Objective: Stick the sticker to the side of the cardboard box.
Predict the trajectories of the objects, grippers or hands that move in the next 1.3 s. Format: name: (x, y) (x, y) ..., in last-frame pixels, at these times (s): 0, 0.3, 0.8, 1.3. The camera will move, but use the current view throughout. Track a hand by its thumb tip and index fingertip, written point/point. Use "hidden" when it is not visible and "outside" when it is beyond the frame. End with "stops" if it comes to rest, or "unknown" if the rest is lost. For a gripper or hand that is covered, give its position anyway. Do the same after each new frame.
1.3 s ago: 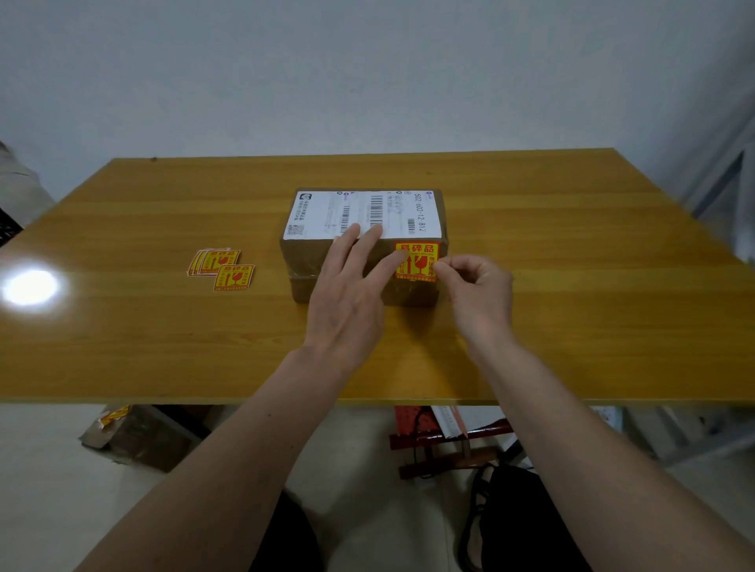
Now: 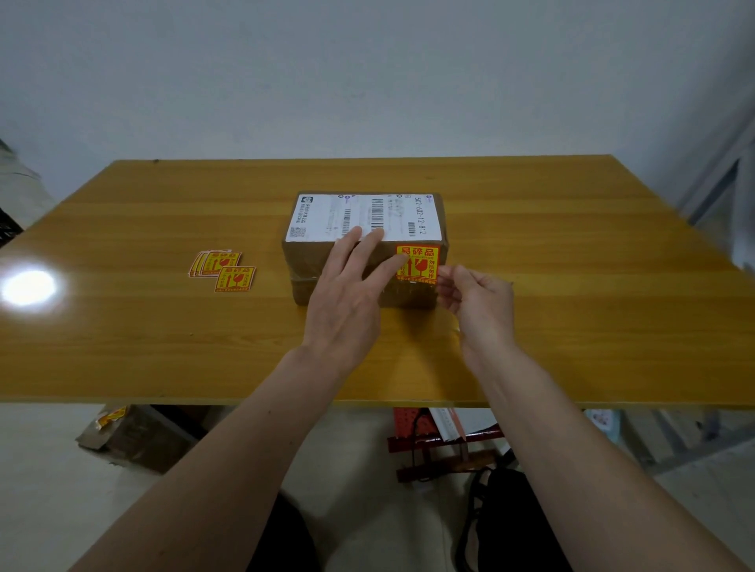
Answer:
left hand: (367, 294)/(394, 252) (367, 296)/(394, 253) (365, 294)/(393, 254) (404, 272)/(382, 232)
right hand: (455, 270)/(435, 269) (459, 260)/(457, 253) (430, 242)/(431, 219) (431, 261)/(433, 225)

